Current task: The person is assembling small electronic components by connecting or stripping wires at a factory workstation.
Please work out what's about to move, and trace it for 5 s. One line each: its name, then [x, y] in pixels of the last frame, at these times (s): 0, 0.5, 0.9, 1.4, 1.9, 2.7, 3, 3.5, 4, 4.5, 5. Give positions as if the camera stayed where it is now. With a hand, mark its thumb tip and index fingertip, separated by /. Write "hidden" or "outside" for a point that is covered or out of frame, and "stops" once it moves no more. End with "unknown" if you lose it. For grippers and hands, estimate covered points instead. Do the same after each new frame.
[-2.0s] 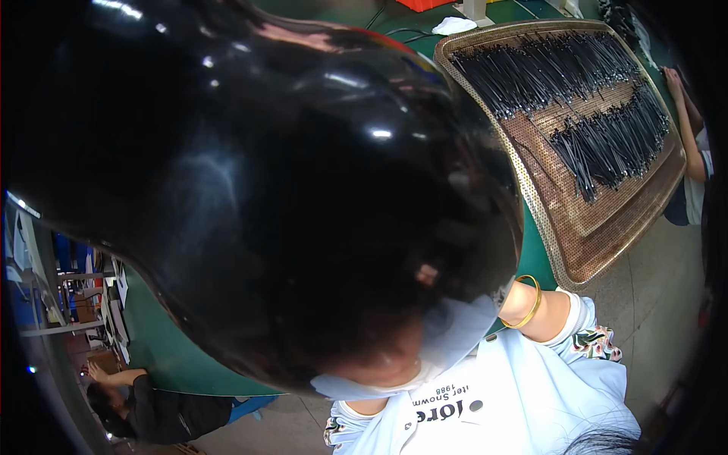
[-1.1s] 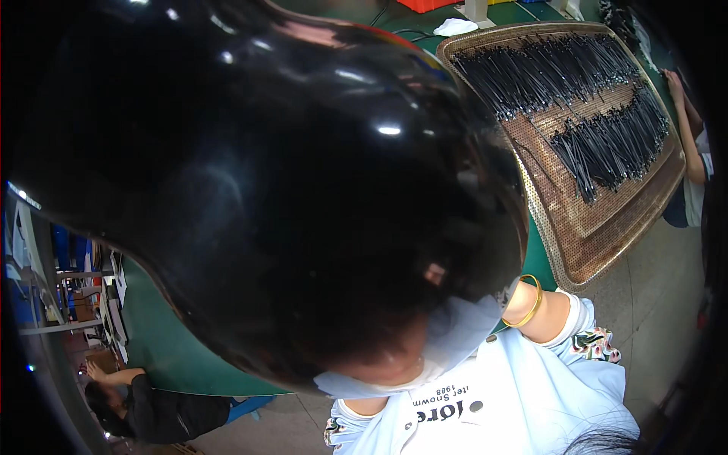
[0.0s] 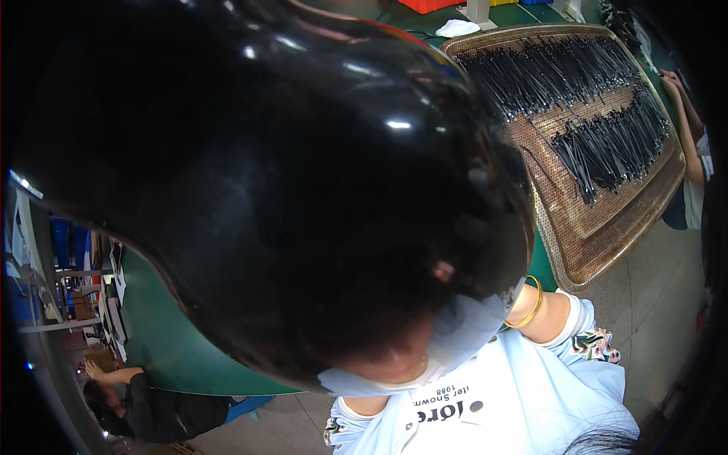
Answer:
left hand: [383, 295]/[369, 276] [400, 294]/[394, 276] [383, 296]/[370, 280] [384, 295]/[375, 282] [385, 299]/[380, 285] [390, 300]/[386, 292] [381, 299]/[376, 287] [381, 297]/[373, 282] [400, 291]/[383, 267] [400, 302]/[382, 278] [395, 294]/[383, 274]
right hand: [411, 282]/[400, 265] [415, 283]/[400, 272] [410, 285]/[396, 280] [414, 276]/[397, 270] [413, 283]/[395, 281] [411, 286]/[396, 284] [406, 296]/[392, 281] [412, 281]/[399, 269] [418, 283]/[405, 274] [411, 293]/[399, 280] unknown

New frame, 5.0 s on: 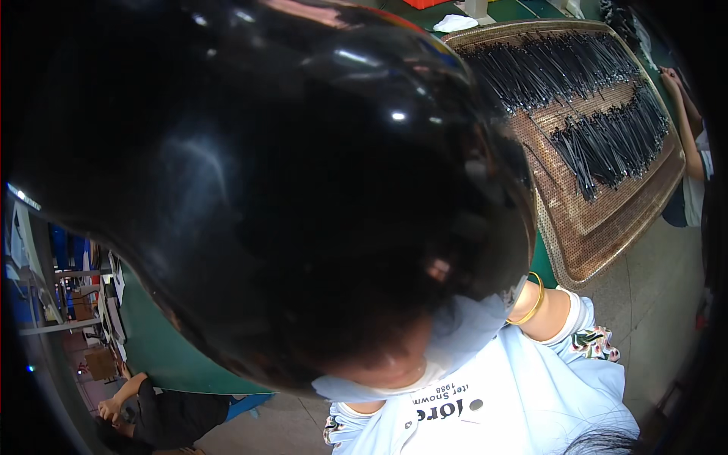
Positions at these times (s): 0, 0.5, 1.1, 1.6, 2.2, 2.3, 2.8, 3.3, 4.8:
left hand: [393, 289]/[382, 269] [385, 291]/[376, 275] [389, 290]/[385, 285] [381, 293]/[381, 282] [387, 290]/[371, 271] [392, 289]/[377, 276] [398, 290]/[381, 273] [389, 290]/[377, 275] [385, 290]/[374, 271]

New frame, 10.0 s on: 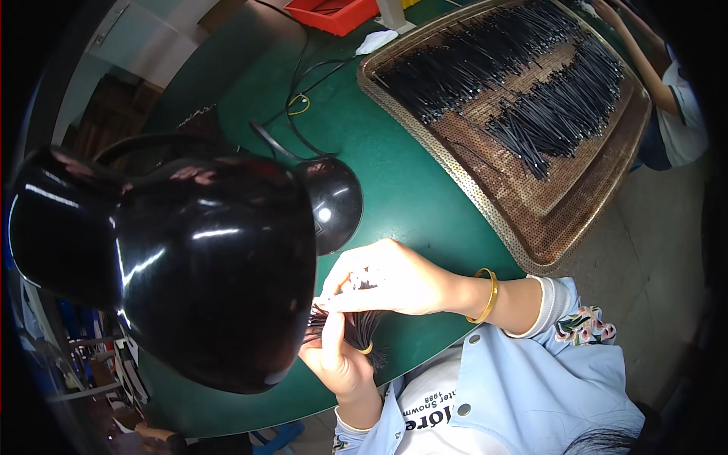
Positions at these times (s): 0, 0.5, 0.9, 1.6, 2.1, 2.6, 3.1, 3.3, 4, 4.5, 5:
bundle of red and black wires with white connectors: [348, 325] [370, 365] [376, 377] hidden hidden hidden hidden hidden hidden hidden hidden
left hand: [331, 313]/[323, 302] [340, 322]/[324, 308] [347, 317]/[334, 305] [347, 316]/[331, 304] [348, 314]/[329, 298] [353, 315]/[336, 299] [347, 313]/[329, 300] stops

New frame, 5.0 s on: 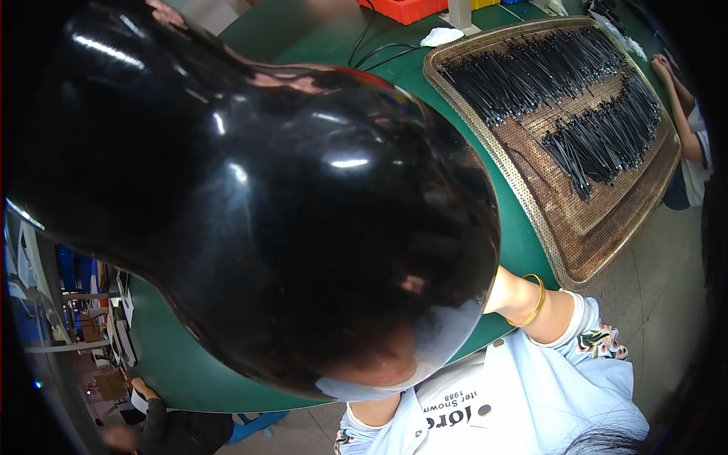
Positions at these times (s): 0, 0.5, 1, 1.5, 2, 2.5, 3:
right hand: [409, 303]/[399, 295] [410, 299]/[402, 296] [416, 283]/[403, 274] [419, 293]/[403, 274] [415, 285]/[398, 273] [409, 300]/[396, 287] [407, 300]/[391, 291]

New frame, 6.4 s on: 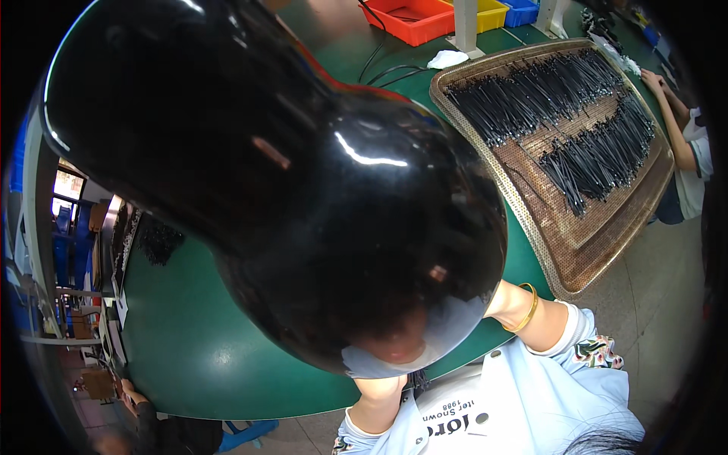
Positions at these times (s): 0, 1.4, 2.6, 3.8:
left hand: [393, 325]/[379, 307] [401, 317]/[382, 299] [408, 316]/[385, 291] [397, 317]/[379, 299]

